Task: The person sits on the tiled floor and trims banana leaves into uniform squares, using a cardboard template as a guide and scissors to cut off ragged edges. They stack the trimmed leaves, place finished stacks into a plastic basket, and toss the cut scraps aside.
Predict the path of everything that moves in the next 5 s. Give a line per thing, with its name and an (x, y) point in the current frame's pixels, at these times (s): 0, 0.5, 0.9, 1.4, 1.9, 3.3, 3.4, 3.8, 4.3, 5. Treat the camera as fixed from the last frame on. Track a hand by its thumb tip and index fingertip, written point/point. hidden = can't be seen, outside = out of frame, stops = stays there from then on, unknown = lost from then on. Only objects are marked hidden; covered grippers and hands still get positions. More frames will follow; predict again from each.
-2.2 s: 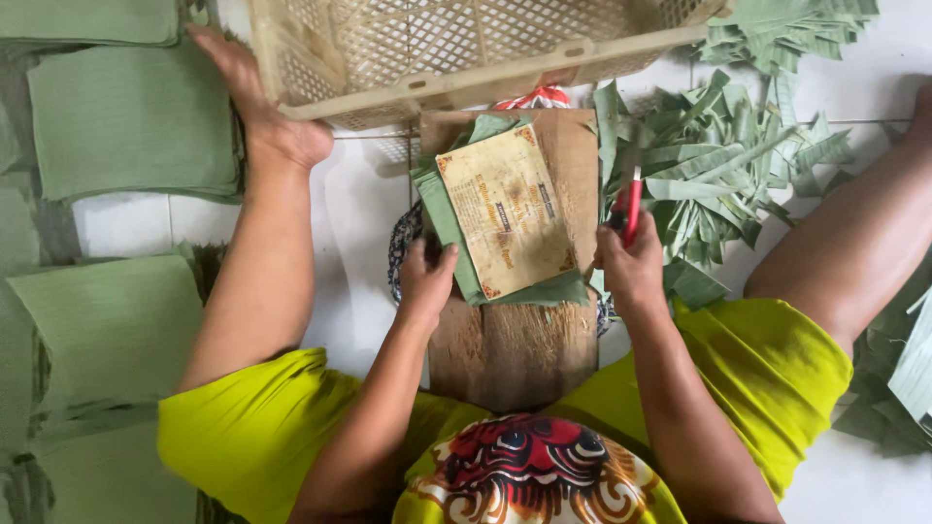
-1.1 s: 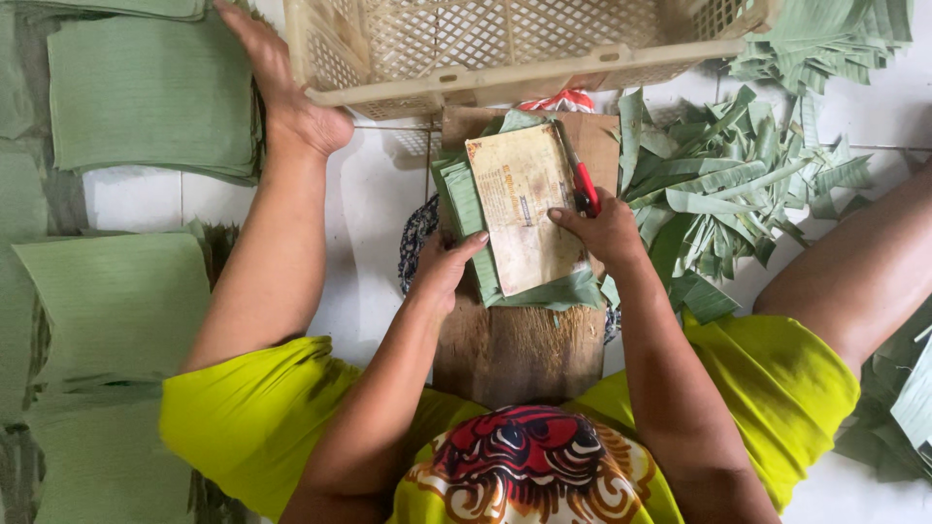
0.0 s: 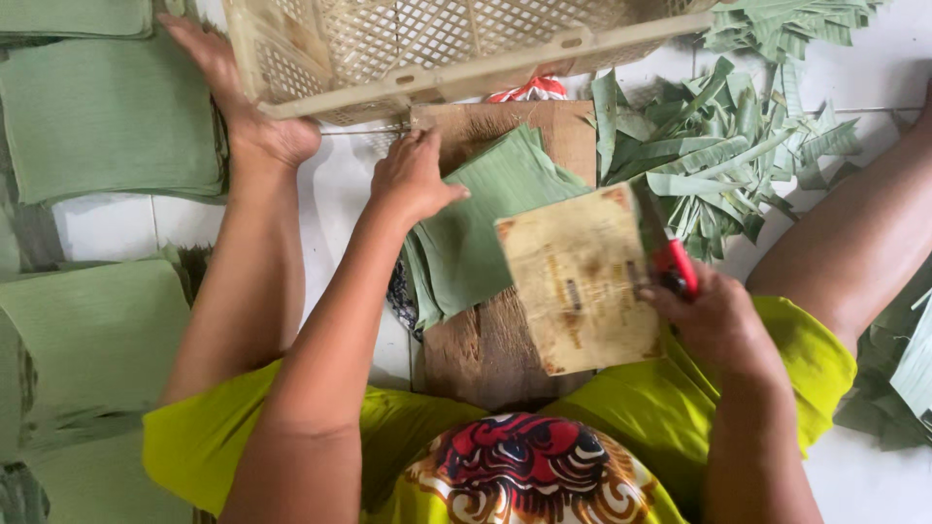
printed cardboard template: (580, 279) (495, 217) (497, 215) (492, 215) (494, 215) (491, 212) (490, 212) (488, 214) (492, 214) (680, 186)
red-handled cutter knife: (671, 253) (572, 159) (672, 213) (533, 170) (533, 173) (616, 244) (584, 234) (665, 218) (570, 230) (811, 246)
bunch of banana leaf strips: hidden hidden hidden hidden hidden (565, 191) (569, 191) (646, 210) (668, 203) (668, 203)
left hand: (461, 188)/(434, 131) (505, 253)/(479, 179) (514, 259)/(495, 179) (489, 219)/(494, 173) (492, 219)/(495, 175) (499, 257)/(485, 176) (499, 257)/(483, 179) (497, 259)/(482, 182) (502, 260)/(485, 177) (502, 242)/(475, 153)
right hand: (643, 290)/(651, 277) (571, 203)/(581, 182) (660, 257)/(684, 210) (551, 219)/(548, 159) (552, 206)/(538, 148) (627, 291)/(630, 239) (597, 277)/(595, 227) (650, 260)/(667, 220) (553, 268)/(578, 254) (760, 259)/(775, 249)

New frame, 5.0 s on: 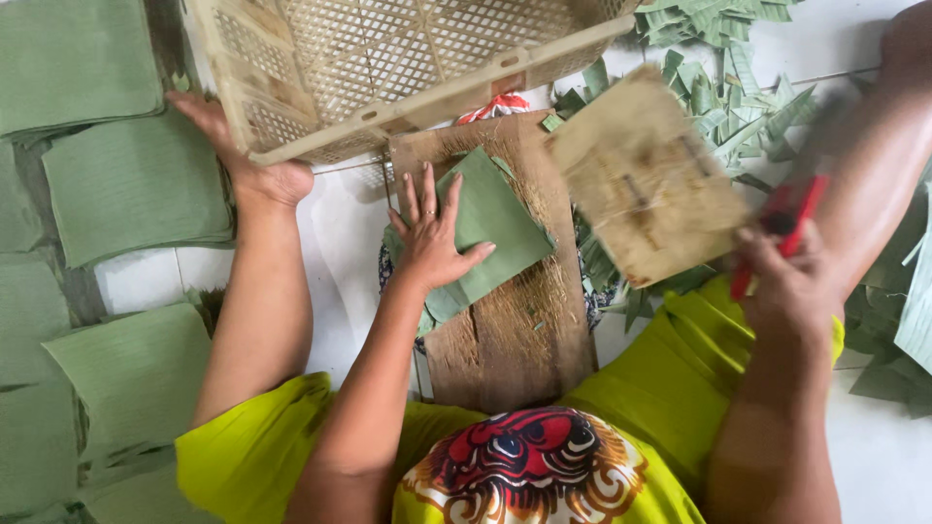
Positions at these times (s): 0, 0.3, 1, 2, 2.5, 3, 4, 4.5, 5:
printed cardboard template: (651, 176) (774, 126) (708, 147) (682, 157) (672, 158) (666, 158) (653, 163) stops
red-handled cutter knife: (786, 215) (877, 212) (851, 205) (827, 204) (818, 203) (809, 202) (793, 203) stops
small stack of banana leaves: (469, 237) (467, 249) (463, 255) (466, 259) (465, 255) stops
left hand: (491, 251)/(455, 172) (458, 230)/(500, 171) (460, 223)/(493, 200) (466, 230)/(500, 203) (466, 225)/(498, 208) (473, 221)/(489, 215) (475, 223)/(491, 218) (476, 225)/(491, 224) (477, 228)/(479, 229)
right hand: (740, 235)/(752, 223) (816, 225)/(838, 216) (784, 227)/(809, 217) (763, 228)/(789, 217) (756, 228)/(778, 214) (750, 226)/(773, 215) (740, 229)/(762, 213) stops

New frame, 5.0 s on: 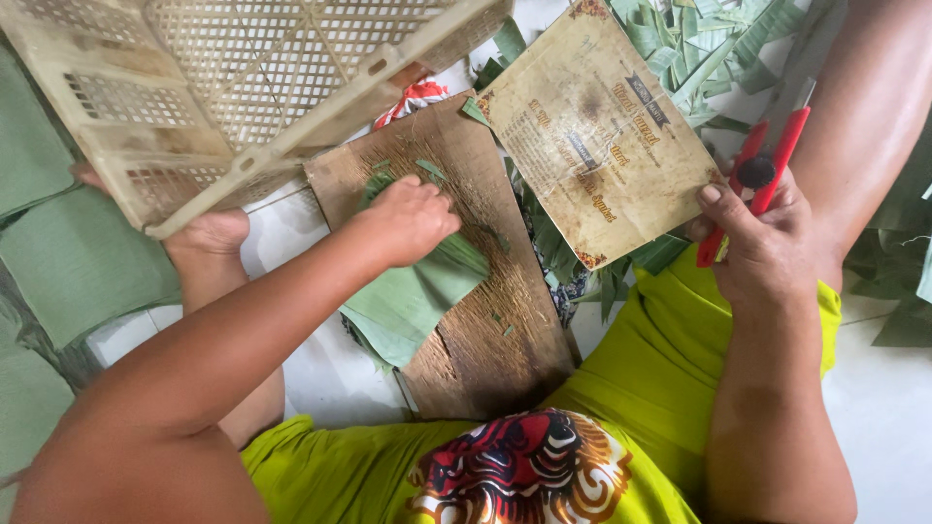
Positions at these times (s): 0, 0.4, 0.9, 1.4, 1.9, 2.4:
printed cardboard template: (599, 131) (593, 134) (602, 110) (424, 239) stops
red-handled cutter knife: (769, 150) (759, 149) (781, 137) (530, 243) (551, 227) (464, 193)
small stack of banana leaves: (409, 274) (407, 254) (408, 244) (400, 254) (411, 249) (414, 249)
left hand: (431, 231)/(436, 231) (400, 233)/(406, 188) (382, 268)/(369, 256) (351, 280)/(307, 266) (455, 299)/(425, 213) (450, 295)/(427, 220)
right hand: (708, 191)/(732, 167) (702, 192)/(723, 168) (711, 173)/(730, 159) (504, 273)/(514, 265) (543, 275)/(547, 234) (488, 238)/(478, 180)

